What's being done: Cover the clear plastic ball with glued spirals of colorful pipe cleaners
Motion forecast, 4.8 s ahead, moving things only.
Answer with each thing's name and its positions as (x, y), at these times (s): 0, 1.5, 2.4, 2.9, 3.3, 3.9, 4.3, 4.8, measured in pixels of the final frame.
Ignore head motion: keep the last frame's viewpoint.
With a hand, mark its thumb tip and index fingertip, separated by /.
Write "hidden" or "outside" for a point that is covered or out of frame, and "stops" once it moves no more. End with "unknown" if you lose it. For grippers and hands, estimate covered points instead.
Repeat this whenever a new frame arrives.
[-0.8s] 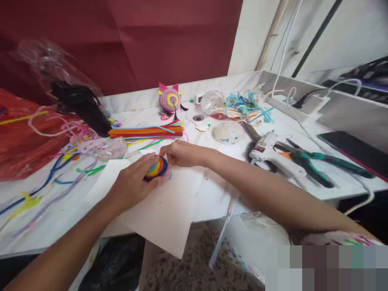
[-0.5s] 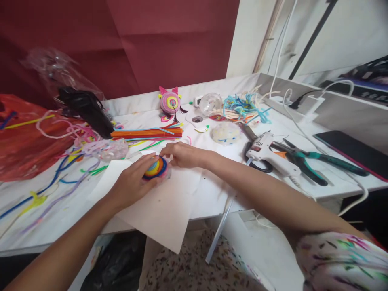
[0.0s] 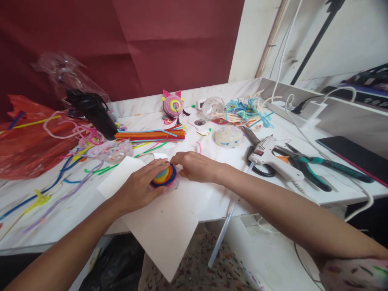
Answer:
plastic ball with rainbow spiral: (164, 176) (174, 168) (175, 168) (175, 168) (175, 168) (174, 170) (170, 172) (171, 173)
pink pipe cleaner: (178, 169) (187, 164) (185, 164) (186, 162) (187, 161) (188, 161) (187, 165) (186, 163)
white cardboard sheet: (159, 212) (168, 197) (167, 197) (167, 197) (167, 197) (164, 198) (159, 196) (158, 199)
left hand: (165, 185)/(168, 166) (178, 175)/(183, 162) (177, 175)/(184, 163) (180, 174)/(185, 165) (174, 174)/(183, 161) (173, 176)/(182, 164) (170, 180)/(180, 168) (171, 181)/(179, 169)
right hand: (179, 172)/(170, 169) (187, 167)/(182, 166) (187, 163)/(185, 165) (189, 160)/(186, 163) (189, 163)/(185, 164) (187, 164)/(183, 166) (183, 170)/(182, 170) (183, 170)/(183, 168)

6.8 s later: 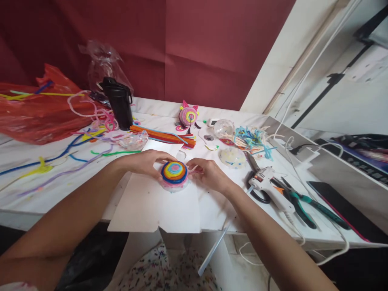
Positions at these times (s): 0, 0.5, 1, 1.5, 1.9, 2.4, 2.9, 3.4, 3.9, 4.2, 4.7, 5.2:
white hot glue gun: (270, 186) (270, 186) (270, 186) (270, 186) (270, 186) (270, 186) (270, 186) (270, 186) (270, 186) (267, 180) (274, 182) (325, 202)
left hand: (166, 180)/(179, 165) (166, 179)/(177, 166) (174, 185)/(180, 169) (174, 185)/(177, 173) (178, 182)/(182, 169) (177, 181)/(180, 168) (178, 181)/(180, 167) (177, 179)/(179, 167) (175, 175)/(177, 165) (175, 174)/(177, 165) (178, 180)/(179, 168) (178, 181)/(180, 169)
right hand: (189, 176)/(185, 169) (189, 175)/(182, 169) (189, 175)/(183, 168) (185, 177)/(180, 171) (186, 178)/(182, 170) (239, 187)/(226, 185) (266, 200)/(261, 199) (265, 198)/(261, 196) (276, 201)/(271, 196) (284, 201)/(282, 188) (281, 198)/(277, 184) (295, 220)/(294, 208)

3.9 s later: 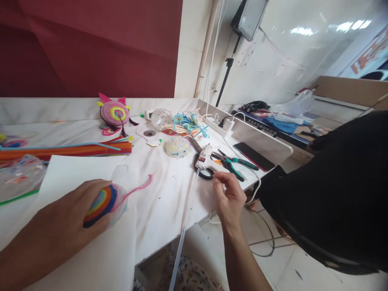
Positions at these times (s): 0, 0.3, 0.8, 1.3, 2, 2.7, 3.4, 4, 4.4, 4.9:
pink pipe cleaner: (135, 190) (135, 190) (138, 191) (137, 192) (139, 191) (139, 192) (140, 193) (140, 192) (145, 188) (148, 181)
white hot glue gun: (207, 160) (208, 161) (214, 160) (243, 169) (161, 211) (158, 210) (158, 213) (156, 210) (156, 204) (157, 196)
left hand: (110, 204)/(111, 188) (110, 203)/(111, 188) (114, 210)/(115, 191) (112, 214)/(117, 191) (113, 213)/(118, 193) (114, 214)/(118, 193) (116, 212)/(117, 191) (116, 211)/(117, 191) (115, 211)/(116, 189) (110, 209)/(113, 188)
right hand: (218, 179)/(213, 176) (224, 174)/(219, 163) (222, 171)/(217, 160) (232, 192)/(229, 181) (163, 230)/(174, 245) (160, 227)/(164, 238) (159, 230)/(155, 232) (158, 226)/(162, 238) (156, 221)/(172, 240) (157, 214)/(166, 226)

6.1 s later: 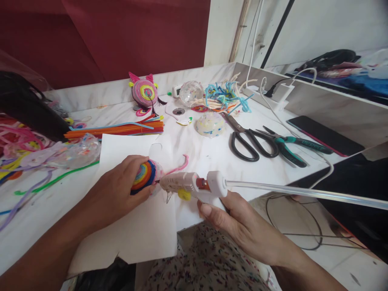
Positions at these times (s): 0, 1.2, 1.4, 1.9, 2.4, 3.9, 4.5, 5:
pink pipe cleaner: (176, 169) (181, 156) (180, 154) (175, 152) (171, 150) (163, 169) (163, 161) (168, 164)
white hot glue gun: (195, 186) (196, 170) (195, 169) (191, 163) (187, 158) (192, 158) (198, 154) (274, 129)
right hand: (199, 203)/(206, 216) (196, 185)/(205, 198) (195, 184)/(204, 195) (191, 178)/(199, 189) (186, 172)/(199, 185) (188, 169)/(191, 185) (196, 158)/(189, 174) (267, 139)/(253, 154)

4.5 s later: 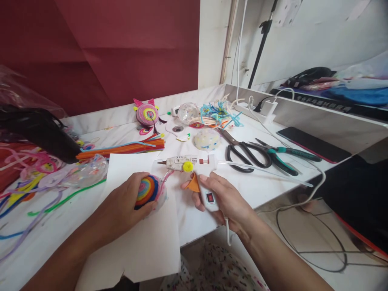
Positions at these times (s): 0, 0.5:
white hot glue gun: (197, 168) (260, 144)
right hand: (195, 172)/(190, 187) (255, 153)/(247, 166)

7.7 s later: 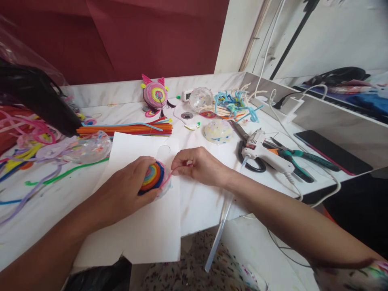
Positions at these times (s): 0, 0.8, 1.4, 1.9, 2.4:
pink pipe cleaner: (172, 173) (165, 166) stops
white cardboard sheet: (133, 204) (133, 204) (133, 204) (142, 206) (146, 207)
left hand: (162, 186)/(157, 170) (155, 185)/(159, 167) (155, 187)/(157, 162) (156, 189)/(157, 164) (160, 180)/(157, 169)
right hand: (173, 172)/(172, 174) (169, 164)/(166, 169) (166, 161)/(165, 168) (165, 163)/(166, 168) (163, 165)/(167, 165)

